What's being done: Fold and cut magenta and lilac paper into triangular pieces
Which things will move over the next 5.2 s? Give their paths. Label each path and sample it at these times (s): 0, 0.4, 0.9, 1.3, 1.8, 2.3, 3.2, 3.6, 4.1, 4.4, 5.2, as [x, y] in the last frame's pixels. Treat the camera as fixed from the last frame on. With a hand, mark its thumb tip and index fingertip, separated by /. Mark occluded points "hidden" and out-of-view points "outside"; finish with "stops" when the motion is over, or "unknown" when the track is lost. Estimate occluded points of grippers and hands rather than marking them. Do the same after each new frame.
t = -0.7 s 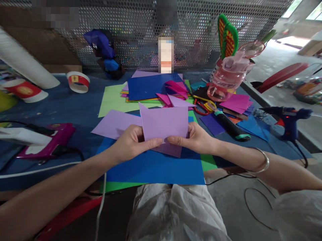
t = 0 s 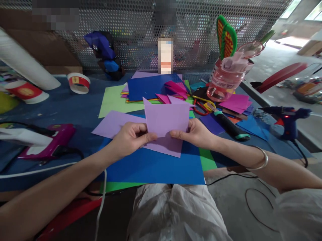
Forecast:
small folded lilac paper: [167, 119] [161, 119] [168, 134] [173, 134] [174, 132] [176, 108] [154, 154] [168, 140] [164, 128] [163, 124] [164, 121]
left hand: [163, 136]/[153, 141] [150, 118]/[155, 117] [157, 120]/[158, 126] [150, 112]/[147, 119] [156, 124]/[152, 119] [158, 124]/[155, 118] [156, 136]/[150, 138] [153, 145]/[164, 141] [157, 129]/[155, 132] [160, 126]/[154, 124] [160, 129]/[156, 121]
right hand: [168, 135]/[176, 138] [172, 124]/[175, 128] [179, 129]/[170, 132] [176, 128]/[178, 132] [178, 122]/[178, 115] [171, 125]/[169, 128] [173, 140]/[164, 139] [179, 131]/[173, 135] [171, 132]/[177, 135] [172, 128]/[178, 125] [172, 125]/[176, 124]

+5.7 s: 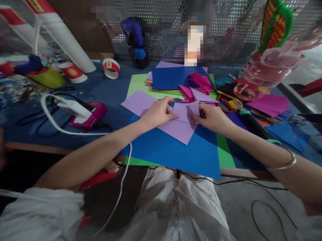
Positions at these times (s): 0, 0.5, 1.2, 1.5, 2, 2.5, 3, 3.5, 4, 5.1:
long lilac paper sheet: [157, 115] [157, 115] [157, 115] [157, 115] [157, 115] [157, 115] [157, 115] [157, 115] [157, 115] [152, 120]
left hand: [176, 117]/[174, 103] [174, 120]/[182, 124] [169, 123]/[177, 124] [165, 124]/[172, 124] [160, 119]/[168, 123] [161, 118]/[169, 123] [170, 124]/[184, 124] [169, 124]/[171, 125] [167, 107]/[170, 106] [179, 102]/[179, 103]
right hand: [192, 117]/[199, 117] [193, 116]/[193, 106] [187, 119]/[188, 117] [192, 120]/[191, 116] [195, 121]/[193, 117] [196, 121]/[193, 118] [197, 123]/[182, 124] [199, 124]/[190, 129] [192, 124]/[187, 119] [201, 114]/[192, 109]

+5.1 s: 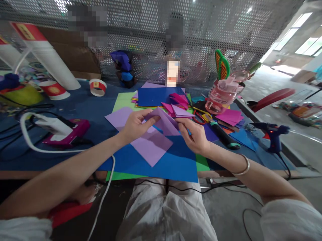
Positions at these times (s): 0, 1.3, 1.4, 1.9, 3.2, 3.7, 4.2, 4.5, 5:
small folded lilac paper: [164, 121] [164, 124] [163, 123] [162, 124] [172, 121] [166, 138] [174, 141] stops
long lilac paper sheet: [138, 134] [134, 142] stops
black and teal utility knife: [222, 135] [222, 135] [222, 135] [222, 135] [222, 135] [222, 135] [222, 135] [229, 128] [223, 134]
left hand: [161, 118]/[161, 119] [159, 118]/[155, 104] [159, 119]/[154, 105] [167, 127]/[164, 119] [163, 129]/[159, 125] [164, 132]/[167, 132] [165, 145]/[172, 148] [172, 151]/[169, 148] [172, 150]/[177, 138]
right hand: [178, 127]/[171, 123] [174, 123]/[175, 122] [174, 123]/[176, 121] [169, 131]/[173, 126] [176, 129]/[174, 122] [167, 137]/[172, 122] [180, 131]/[177, 120] [220, 125]/[222, 123] [223, 134]/[216, 129]

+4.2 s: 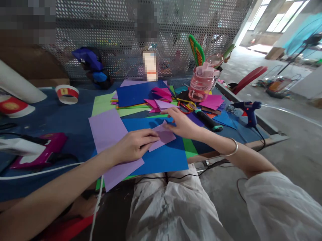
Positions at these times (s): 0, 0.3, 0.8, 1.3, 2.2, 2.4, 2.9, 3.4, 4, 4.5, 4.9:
small folded lilac paper: [161, 136] [162, 135] [162, 134] [163, 144] [164, 147] [168, 144] [169, 141] stops
black and teal utility knife: [205, 119] [211, 113] [206, 120] [209, 164] [203, 175] [206, 170] [211, 165] [212, 163] [211, 165] [210, 168] [206, 169]
left hand: [152, 142]/[160, 143] [160, 145]/[158, 144] [161, 144]/[165, 131] [161, 153]/[171, 142] [166, 151]/[179, 145] [171, 148]/[183, 143] [155, 157]/[164, 130] [174, 150]/[189, 146] [173, 147]/[185, 141] [172, 147]/[185, 141] [171, 149]/[182, 141]
right hand: [166, 124]/[161, 115] [203, 112]/[205, 109] [205, 120]/[200, 116] [200, 157]/[194, 146] [196, 173]/[182, 157] [200, 168]/[186, 152] [206, 162]/[192, 149] [206, 162]/[192, 149] [204, 164]/[190, 149] [203, 167]/[191, 152] [198, 167]/[186, 152]

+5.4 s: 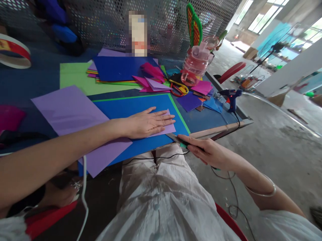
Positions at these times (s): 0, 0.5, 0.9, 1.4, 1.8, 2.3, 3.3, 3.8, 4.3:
small folded lilac paper: [162, 124] [161, 122] [162, 121] [161, 122] [161, 122] [160, 124] [156, 128] stops
black and teal utility knife: [191, 147] [189, 145] [187, 146] [184, 146] [181, 146] [185, 148] [198, 144] [194, 150] [192, 147]
left hand: [164, 129]/[175, 122] [164, 127]/[174, 120] [164, 127]/[174, 120] [164, 127]/[174, 120] [164, 128]/[175, 120] [162, 124]/[172, 115] [158, 119]/[163, 115] [157, 117]/[159, 117] [155, 118]/[156, 116]
right hand: [187, 146]/[176, 135] [185, 145]/[175, 133] [184, 146]/[173, 134] [181, 146]/[170, 135] [178, 147]/[168, 135] [185, 149]/[174, 137] [194, 138]/[186, 126] [187, 143]/[178, 130] [189, 144]/[179, 131]

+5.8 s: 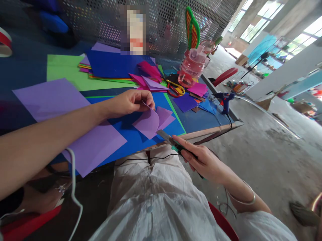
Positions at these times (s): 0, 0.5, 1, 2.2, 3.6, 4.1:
black and teal utility knife: [182, 151] [181, 152] [182, 143] [176, 151] [173, 151] [177, 156]
left hand: [152, 111]/[145, 106] [151, 110]/[134, 110] [150, 110]/[143, 109] [162, 129]/[171, 121] [162, 129]/[172, 121] [160, 127]/[169, 118]
right hand: [182, 152]/[171, 136] [181, 151]/[170, 136] [182, 147]/[173, 130] [175, 151]/[163, 138] [172, 153]/[159, 141] [178, 154]/[162, 142]

